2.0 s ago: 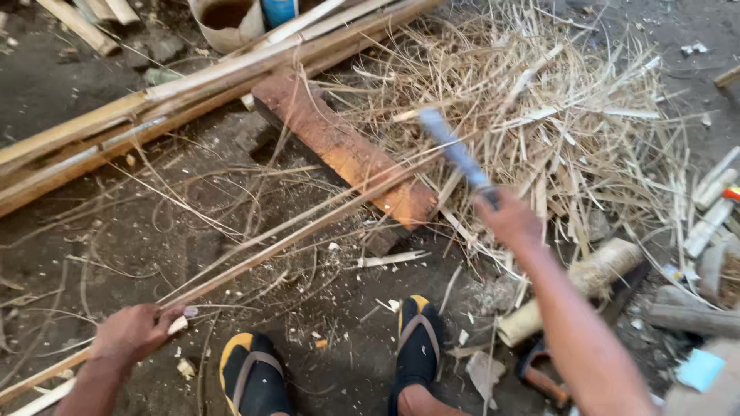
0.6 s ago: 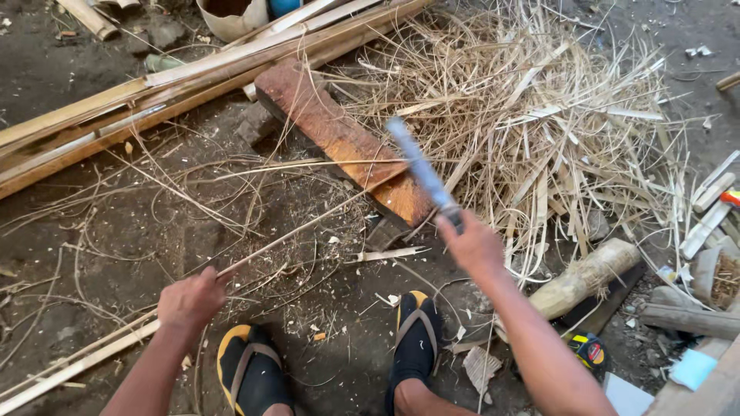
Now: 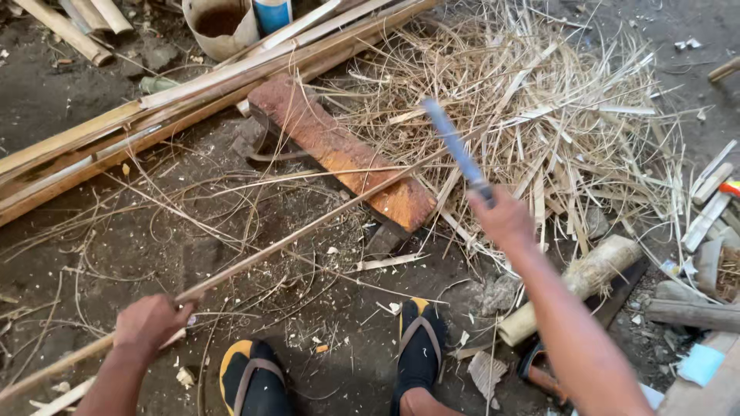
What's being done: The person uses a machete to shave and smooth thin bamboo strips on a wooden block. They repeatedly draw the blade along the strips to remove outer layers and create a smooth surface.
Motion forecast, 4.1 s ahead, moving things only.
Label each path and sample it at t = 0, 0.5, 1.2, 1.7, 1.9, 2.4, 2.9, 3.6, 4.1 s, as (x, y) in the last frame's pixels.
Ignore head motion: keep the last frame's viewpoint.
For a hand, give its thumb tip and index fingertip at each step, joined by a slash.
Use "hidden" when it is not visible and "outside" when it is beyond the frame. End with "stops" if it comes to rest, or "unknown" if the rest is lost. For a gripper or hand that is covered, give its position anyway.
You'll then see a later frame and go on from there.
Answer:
machete: (460, 154) (505, 161) (333, 245) (443, 183) (352, 246) (354, 214) (354, 209) (451, 169) (489, 142)
thin pale bamboo strip: (266, 252) (288, 249) (320, 222) (304, 237) (308, 237) (289, 231) (307, 218) (272, 237) (264, 235)
left hand: (194, 301)/(174, 315) (202, 302)/(184, 309) (286, 243)/(278, 252) (222, 284)/(221, 286) (220, 284)/(216, 292) (235, 267)/(228, 275) (284, 246)/(280, 254) (198, 285)/(185, 296) (168, 296)/(157, 305)
right hand: (468, 199)/(483, 205) (505, 201)/(515, 215) (371, 277)/(389, 260) (433, 234)/(450, 234) (395, 275)/(411, 266) (391, 260)/(407, 251) (370, 274)/(390, 266) (446, 220)/(459, 225) (485, 189)/(497, 203)

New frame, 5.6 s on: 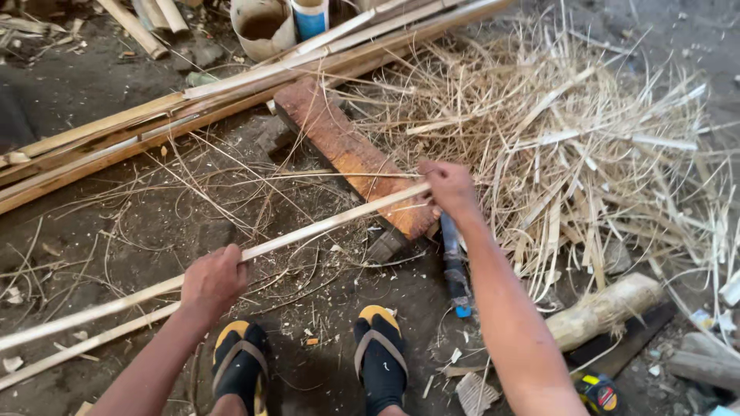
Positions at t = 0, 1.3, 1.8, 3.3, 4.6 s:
thin pale bamboo strip: (260, 248) outside outside (87, 316) (87, 316)
left hand: (244, 260)/(233, 264) (91, 326)/(81, 325) (77, 309)/(62, 293) (248, 196)/(266, 187) (339, 214)/(336, 210)
right hand: (423, 167)/(424, 178) (80, 311)/(99, 309) (156, 275)/(153, 255) (273, 195)/(269, 193) (402, 170)/(418, 140)

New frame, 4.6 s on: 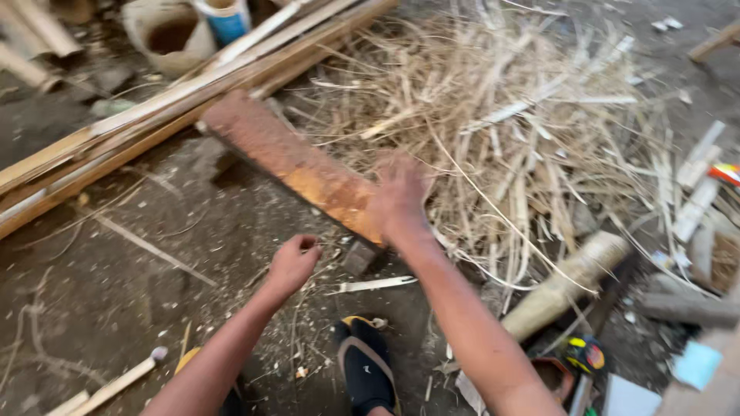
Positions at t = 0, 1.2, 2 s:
long brown bamboo strip: hidden (15, 144) (272, 102)
left hand: (315, 246)/(310, 240) outside (299, 215)/(293, 175)
right hand: (376, 190)/(388, 155) (24, 159)/(8, 150) (361, 174)/(369, 169)

